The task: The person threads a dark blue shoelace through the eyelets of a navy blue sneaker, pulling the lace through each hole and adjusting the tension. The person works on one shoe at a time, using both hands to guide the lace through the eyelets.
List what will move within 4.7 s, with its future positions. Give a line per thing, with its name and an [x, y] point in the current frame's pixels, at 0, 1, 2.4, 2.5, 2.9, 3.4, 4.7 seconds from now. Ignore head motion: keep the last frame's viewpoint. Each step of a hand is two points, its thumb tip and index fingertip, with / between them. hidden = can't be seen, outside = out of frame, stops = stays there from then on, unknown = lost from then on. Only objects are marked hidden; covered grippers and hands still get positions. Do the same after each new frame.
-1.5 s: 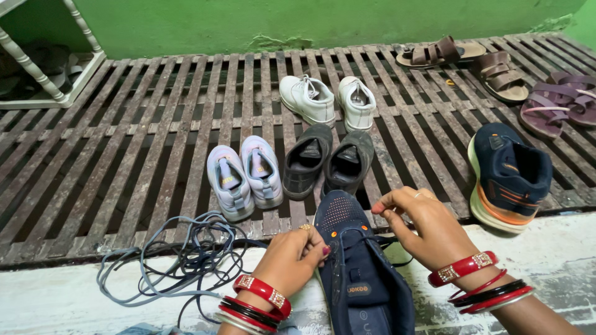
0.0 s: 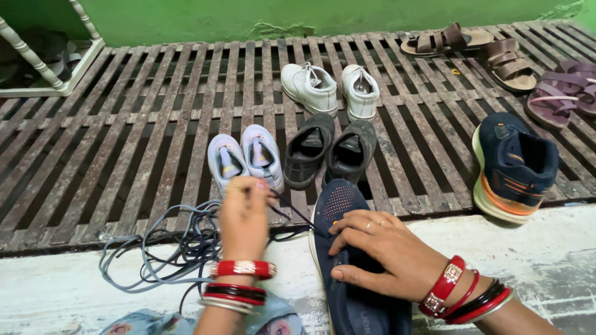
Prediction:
dark blue shoelace: [303, 219] [339, 226] [300, 227] [299, 229] [302, 238] [298, 236] [358, 206]
left hand: [260, 184]/[263, 186] [332, 224]/[322, 231] [282, 193]/[263, 197] [285, 201]/[264, 211] [294, 213]/[270, 228] [279, 184]/[276, 179] [251, 176]/[256, 172]
right hand: [337, 277]/[339, 255] [374, 214]/[368, 206] [381, 209]/[378, 178] [384, 204]/[380, 176] [379, 211]/[376, 181] [375, 214]/[372, 186] [472, 140]/[457, 148]

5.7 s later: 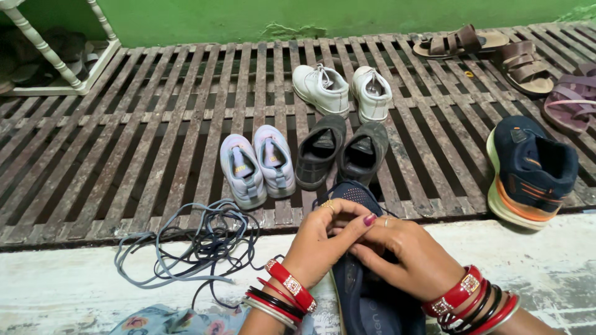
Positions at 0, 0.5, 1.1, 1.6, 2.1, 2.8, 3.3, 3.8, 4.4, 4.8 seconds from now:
navy blue sneaker with orange eyelets: [371, 266] [374, 263] [372, 260] [371, 259] [371, 259] [371, 259] [371, 259] [373, 257] [365, 256] [359, 256]
dark blue shoelace: [359, 223] [353, 223] [362, 230] [354, 223] [352, 218] [347, 189] [330, 198] [352, 225] [361, 220] [361, 222]
left hand: [366, 221]/[368, 217] [349, 210]/[352, 211] [347, 218]/[356, 212] [333, 213]/[343, 207] [314, 209]/[322, 203] [274, 188]/[279, 180] [294, 186]/[296, 161] [336, 212]/[340, 207] [348, 219]/[352, 206] [353, 222]/[353, 218]
right hand: [357, 254]/[348, 235] [357, 246]/[354, 234] [382, 269]/[392, 228] [386, 225]/[393, 197] [389, 229]/[396, 220] [405, 199]/[416, 195] [395, 200]/[379, 170] [381, 262]/[401, 234] [381, 237]/[385, 223] [373, 234]/[378, 228]

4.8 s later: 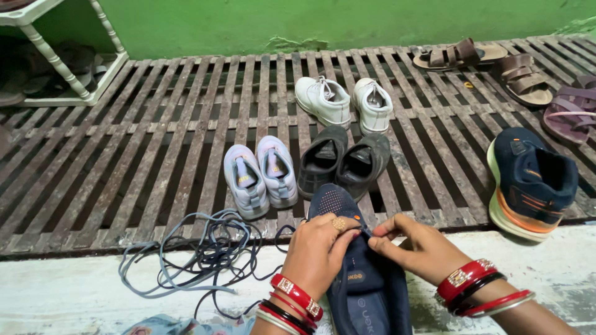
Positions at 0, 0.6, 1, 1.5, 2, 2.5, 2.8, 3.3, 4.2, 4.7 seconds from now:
dark blue shoelace: [361, 231] [364, 233] [361, 235] [363, 234] [363, 238] [362, 238] [365, 237] [380, 231] [372, 237] [413, 218]
left hand: [354, 231]/[354, 227] [360, 237]/[357, 238] [357, 234]/[351, 242] [356, 232]/[351, 240] [358, 238]/[353, 247] [356, 239]/[350, 240] [358, 240]/[351, 228] [348, 249]/[340, 216] [350, 254]/[345, 219] [346, 253]/[342, 224]
right hand: [374, 244]/[379, 237] [382, 243]/[381, 235] [381, 240]/[374, 243] [379, 240]/[375, 245] [376, 242]/[371, 246] [379, 242]/[371, 237] [374, 241]/[376, 237] [404, 212]/[407, 215] [382, 249]/[372, 230] [461, 195]/[469, 196]

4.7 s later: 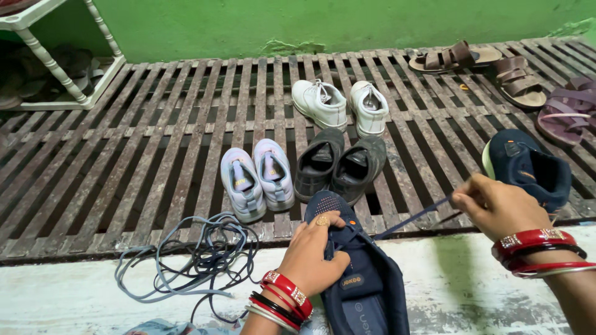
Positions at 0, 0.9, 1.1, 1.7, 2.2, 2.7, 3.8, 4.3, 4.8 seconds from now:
dark blue shoelace: [410, 220] [411, 224] [415, 228] [379, 238] [376, 242] [374, 241] [373, 248] [381, 245] [403, 201]
left hand: [342, 255]/[339, 226] [342, 258]/[333, 223] [344, 257]/[334, 222] [341, 253]/[334, 221] [319, 229]/[317, 224] [326, 238]/[305, 252] [320, 222]/[303, 238] [297, 193]/[291, 218] [318, 208]/[311, 204]
right hand: [457, 197]/[465, 198] [433, 214]/[441, 209] [434, 225]/[439, 214] [388, 238]/[396, 237] [393, 240]/[400, 242] [395, 241]/[405, 253] [396, 242]/[409, 260] [413, 197]/[402, 200] [455, 160]/[434, 141]

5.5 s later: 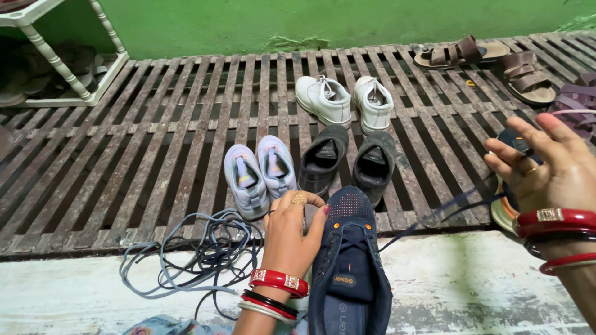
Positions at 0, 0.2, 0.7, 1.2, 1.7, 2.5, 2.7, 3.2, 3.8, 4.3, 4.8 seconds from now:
dark blue shoelace: [433, 216] [409, 225] [393, 249] [388, 235] [382, 239] [382, 237] [381, 237] [381, 238] [353, 234] [349, 223] [374, 211]
left hand: [324, 210]/[319, 208] [324, 210]/[319, 207] [324, 212]/[318, 208] [329, 215]/[323, 210] [328, 216]/[323, 210] [314, 205]/[306, 218] [310, 194]/[308, 198] [308, 190]/[312, 170] [303, 179]/[325, 166] [305, 179]/[338, 174] [339, 208]/[370, 179]
right hand: [534, 130]/[542, 114] [483, 155]/[481, 136] [414, 216]/[400, 206] [410, 197]/[395, 195] [397, 228]/[387, 217] [399, 217]/[395, 210] [399, 220]/[395, 210] [397, 220]/[391, 210] [382, 228]/[372, 217] [373, 244]/[366, 219] [373, 234]/[363, 225]

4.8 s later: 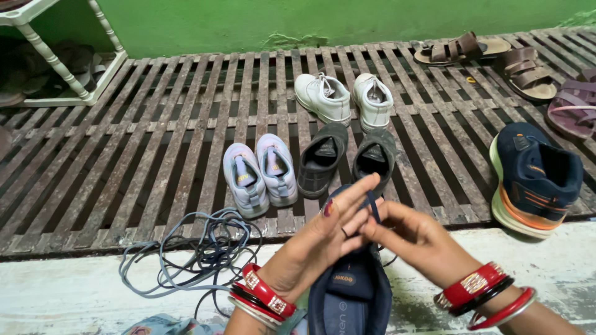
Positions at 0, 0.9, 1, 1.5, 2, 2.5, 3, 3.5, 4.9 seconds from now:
dark blue shoelace: [373, 209] [378, 224] [378, 225] [370, 208] [373, 230] [373, 231] [371, 233] [383, 231] [373, 239]
left hand: [336, 207]/[368, 177] [328, 200]/[321, 179] [355, 217]/[353, 194] [336, 210]/[330, 223] [362, 233]/[364, 224] [360, 232]/[361, 229] [356, 232]/[353, 231] [355, 243]/[353, 241] [366, 255]/[360, 253]
right hand: [373, 233]/[362, 224] [412, 189]/[396, 197] [389, 216]/[376, 219] [396, 206]/[391, 214] [374, 225]/[376, 225] [374, 228]/[377, 228] [372, 236]/[380, 235] [371, 271]/[391, 260] [385, 242]/[381, 249]

